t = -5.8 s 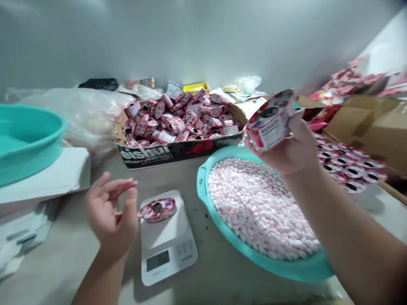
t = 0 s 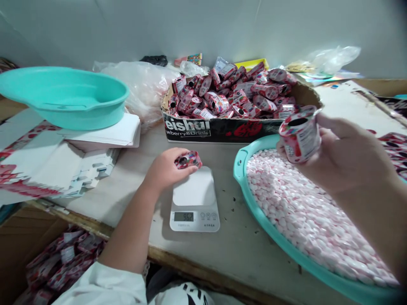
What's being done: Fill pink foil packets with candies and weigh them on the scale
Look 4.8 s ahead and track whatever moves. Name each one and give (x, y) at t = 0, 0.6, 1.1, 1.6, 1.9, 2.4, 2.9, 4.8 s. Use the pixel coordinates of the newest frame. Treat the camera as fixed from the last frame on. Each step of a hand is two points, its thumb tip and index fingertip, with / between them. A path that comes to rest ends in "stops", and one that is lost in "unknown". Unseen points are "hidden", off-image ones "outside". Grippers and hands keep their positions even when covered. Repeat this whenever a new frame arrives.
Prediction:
pink foil packet: hidden (254, 148) (232, 170) (204, 183) (203, 183) (201, 180) stops
pink foil packet: (189, 160) (162, 154) (166, 157) (170, 159) (171, 159) (173, 159) stops
left hand: (195, 169)/(190, 157) (166, 159)/(161, 155) (166, 164)/(165, 160) (168, 164)/(168, 162) (168, 165)/(168, 161) (170, 165)/(171, 161) stops

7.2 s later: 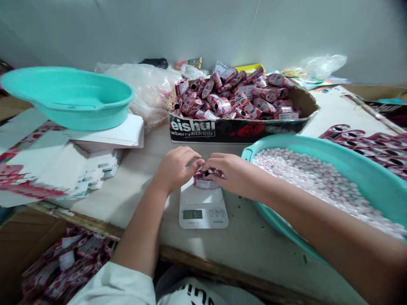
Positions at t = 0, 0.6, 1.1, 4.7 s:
left hand: (204, 161)/(201, 161) (201, 158)/(199, 160) (201, 158)/(200, 158) (190, 147)/(188, 150)
right hand: (212, 173)/(204, 174) (210, 174)/(198, 171) (206, 177)/(200, 176) (268, 150)/(270, 151)

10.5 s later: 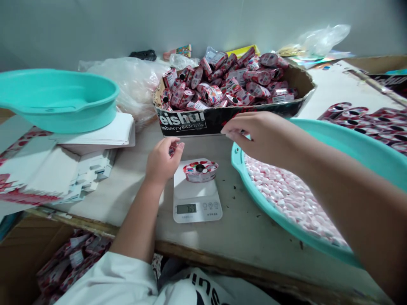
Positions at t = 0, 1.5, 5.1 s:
right hand: (230, 137)/(221, 140) (262, 154)/(258, 152) unknown

